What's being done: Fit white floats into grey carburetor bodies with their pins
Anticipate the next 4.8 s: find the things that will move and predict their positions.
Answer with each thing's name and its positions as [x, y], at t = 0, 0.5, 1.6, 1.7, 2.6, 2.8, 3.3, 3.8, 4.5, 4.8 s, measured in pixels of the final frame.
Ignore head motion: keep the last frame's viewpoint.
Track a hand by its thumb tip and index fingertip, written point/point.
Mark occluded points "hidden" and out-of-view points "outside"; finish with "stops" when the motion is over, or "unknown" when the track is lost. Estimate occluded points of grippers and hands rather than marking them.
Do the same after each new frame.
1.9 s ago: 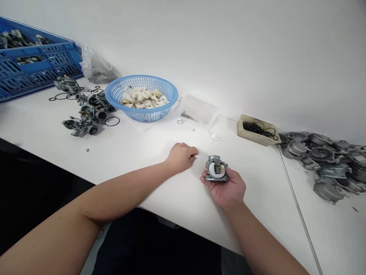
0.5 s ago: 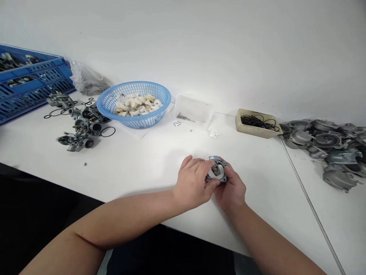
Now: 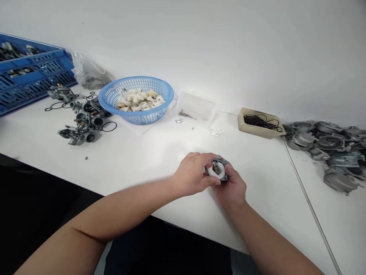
white plastic float: [217, 170] [214, 171] hidden hidden [194, 156] [194, 154] [204, 164] [211, 165] [218, 172] [215, 173]
left hand: [221, 181]/[219, 160] [207, 170]/[217, 160] [213, 162]/[205, 162] [213, 170]/[207, 161] [198, 158]/[201, 153] [197, 154]/[201, 151] [214, 170]/[213, 157] [217, 175]/[214, 160] [223, 180]/[220, 170] [221, 180]/[217, 160]

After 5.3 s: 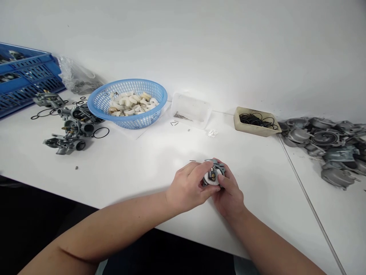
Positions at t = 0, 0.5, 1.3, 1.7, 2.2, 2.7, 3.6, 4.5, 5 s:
grey carburetor body: [216, 171] [215, 171] [213, 174] [213, 176] [212, 176] [211, 175] [209, 176] [225, 176] [224, 178]
white plastic float: [213, 178] [215, 176] [214, 179] [214, 179] [214, 180] [213, 180] hidden [219, 185] [218, 187]
left hand: [217, 181]/[215, 166] [220, 186]/[218, 171] [210, 177]/[207, 162] [211, 177]/[215, 164] [215, 180]/[215, 166] [215, 179]/[215, 166] [216, 187]/[214, 169] [209, 181]/[209, 179] [210, 184]/[209, 184]
right hand: [219, 174]/[216, 161] [216, 176]/[216, 162] [221, 173]/[215, 161] [219, 173]/[213, 161] [219, 170]/[214, 161] [218, 168]/[212, 161] [220, 170]/[212, 161] [213, 183]/[237, 162] [212, 188]/[238, 163]

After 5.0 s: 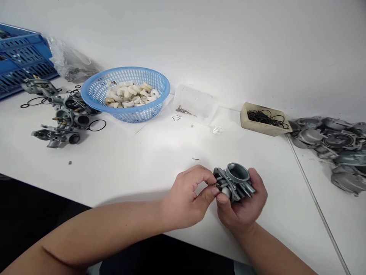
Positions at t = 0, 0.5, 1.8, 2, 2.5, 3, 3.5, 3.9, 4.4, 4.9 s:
grey carburetor body: [233, 183] [233, 182] [228, 177] [225, 177] [222, 176] [222, 175] [221, 175] [218, 171] [219, 167] [222, 171]
white plastic float: [226, 192] [225, 190] [225, 183] [221, 188] [219, 184] [219, 180] [219, 177] [215, 172] [216, 169] [219, 172]
left hand: [216, 188]/[215, 188] [217, 185]/[215, 189] [218, 178]/[219, 178] [215, 176]/[218, 176] [212, 172]/[215, 173] [215, 185]/[216, 170] [217, 185]/[218, 168] [212, 178]/[215, 165] [213, 175]/[206, 152] [218, 180]/[216, 154]
right hand: [219, 193]/[251, 167] [217, 192]/[251, 167] [231, 181]/[235, 165] [229, 182]/[229, 166] [222, 178]/[227, 164] [229, 173]/[225, 164] [232, 171]/[225, 162] [224, 172]/[226, 161] [227, 168]/[225, 158] [229, 173]/[230, 160]

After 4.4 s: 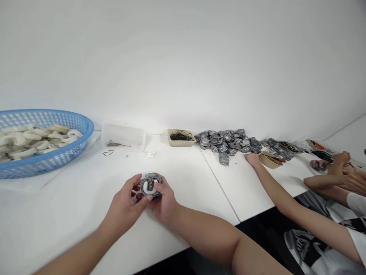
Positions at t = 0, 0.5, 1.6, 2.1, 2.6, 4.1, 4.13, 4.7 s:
grey carburetor body: [152, 185] [152, 186] [149, 189] [151, 190] stops
white plastic float: [150, 187] [151, 188] [148, 194] [150, 193] [151, 196] stops
left hand: [149, 193]/[141, 177] [151, 195]/[148, 176] [149, 203]/[150, 181] [150, 201]/[151, 180] [146, 193]/[150, 181] [147, 193]/[148, 186] stops
right hand: [154, 182]/[154, 175] [155, 185]/[156, 176] [156, 189]/[154, 175] [155, 185]/[154, 178] [154, 186]/[154, 179] [153, 184]/[150, 182] stops

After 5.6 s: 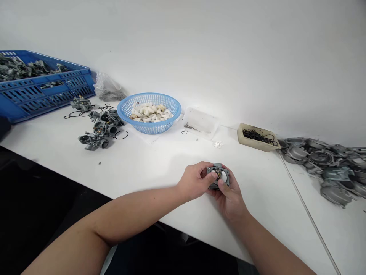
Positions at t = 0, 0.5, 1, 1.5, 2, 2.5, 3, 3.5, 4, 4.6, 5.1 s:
grey carburetor body: [218, 176] [219, 176] [223, 177] [225, 180] [223, 179] [223, 176] [230, 173] [229, 175] [231, 180] [229, 185] [230, 187]
white plastic float: [220, 178] [220, 178] [223, 181] [225, 184] [223, 183] [224, 180] [231, 172] [231, 175] [232, 185] [229, 195] [230, 196]
left hand: [216, 174]/[215, 167] [215, 173]/[216, 170] [220, 185]/[220, 169] [222, 191]/[223, 171] [217, 185]/[221, 170] [219, 183]/[219, 168] [191, 155]/[195, 152] [200, 176]/[201, 175] [204, 179]/[205, 171] [202, 178]/[202, 177] [203, 177]/[203, 176]
right hand: [220, 177]/[221, 166] [220, 175]/[222, 166] [223, 182]/[226, 165] [226, 185]/[229, 166] [226, 181]/[227, 167] [226, 174]/[226, 167] [236, 168]/[233, 165] [235, 172]/[234, 165] [236, 182]/[233, 165] [232, 196]/[233, 169] [229, 197]/[234, 171]

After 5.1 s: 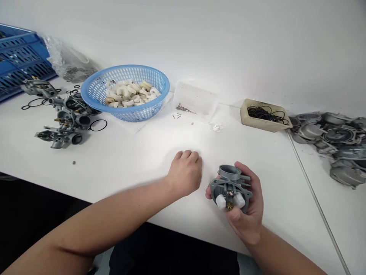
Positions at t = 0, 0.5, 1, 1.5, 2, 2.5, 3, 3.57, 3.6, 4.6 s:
grey carburetor body: [230, 189] [230, 186] [227, 184] [224, 184] [219, 185] [219, 179] [219, 177] [218, 181] [218, 181] [223, 180]
white plastic float: [230, 201] [234, 196] [239, 191] [236, 191] [224, 191] [218, 183] [216, 177] [220, 178] [220, 178] [208, 164]
left hand: [199, 169]/[199, 167] [196, 171]/[197, 171] [199, 177]/[199, 175] [199, 178]/[200, 183] [199, 174]/[200, 179] [199, 165]/[208, 162] [208, 184]/[221, 170] [216, 182]/[222, 171] [217, 181]/[221, 170] [201, 152]/[206, 168]
right hand: [229, 205]/[237, 166] [244, 196]/[231, 162] [252, 182]/[223, 162] [245, 182]/[219, 162] [229, 189]/[220, 162] [216, 179]/[222, 162] [219, 167]/[215, 164] [233, 161]/[214, 165] [233, 161]/[214, 165] [225, 160]/[219, 161]

